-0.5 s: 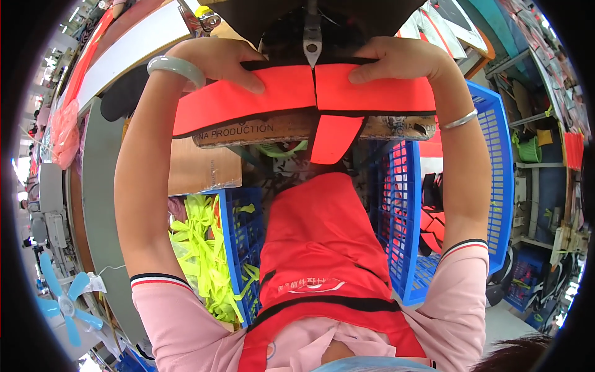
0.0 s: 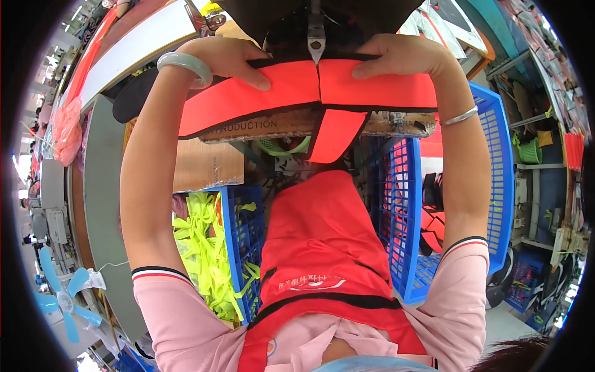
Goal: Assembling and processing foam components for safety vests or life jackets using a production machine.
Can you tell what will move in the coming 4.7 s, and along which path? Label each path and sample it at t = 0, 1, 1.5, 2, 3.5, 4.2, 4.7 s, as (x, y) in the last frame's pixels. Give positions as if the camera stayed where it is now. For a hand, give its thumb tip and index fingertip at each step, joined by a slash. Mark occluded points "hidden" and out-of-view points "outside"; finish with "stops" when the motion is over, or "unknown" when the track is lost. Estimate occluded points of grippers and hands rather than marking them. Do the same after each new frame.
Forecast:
red and black foam strips: (249, 96) (225, 170) (222, 189) (219, 165) (205, 145) (267, 156) (281, 132)
red and black foam strips: (377, 89) (354, 185) (384, 233) (358, 216) (420, 134) (413, 134) (408, 126)
left hand: (263, 87)/(262, 62) (228, 171)/(236, 141) (208, 190)/(222, 166) (201, 170)/(219, 141) (191, 151)/(201, 106) (245, 151)/(267, 122) (261, 126)/(277, 102)
right hand: (356, 77)/(357, 65) (369, 205)/(364, 188) (416, 239)/(397, 222) (359, 208)/(353, 192) (406, 115)/(406, 95) (398, 101)/(408, 87) (393, 100)/(398, 78)

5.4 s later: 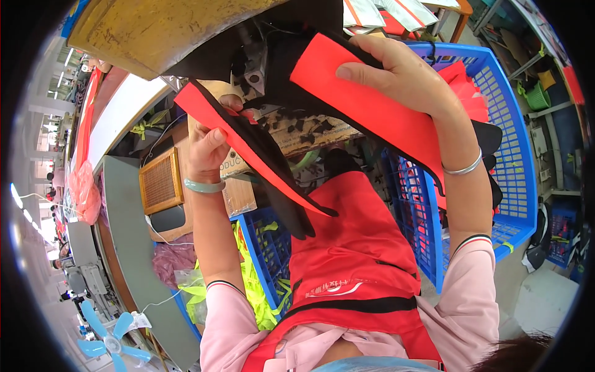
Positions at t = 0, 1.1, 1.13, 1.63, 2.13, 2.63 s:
red and black foam strips: (253, 153) (255, 148) (255, 148) (237, 183) (255, 249) (503, 233)
red and black foam strips: (374, 104) (373, 91) (372, 91) (405, 118) (341, 291) (529, 229)
left hand: (220, 136)/(233, 115) (219, 123)/(227, 99) (218, 122)/(227, 99) (217, 185)/(221, 164) (255, 299)/(244, 265) (384, 257)/(396, 224)
right hand: (339, 77)/(350, 45) (342, 62)/(346, 35) (342, 61)/(347, 34) (404, 100)/(398, 89) (351, 300)/(373, 274) (563, 184)/(578, 151)

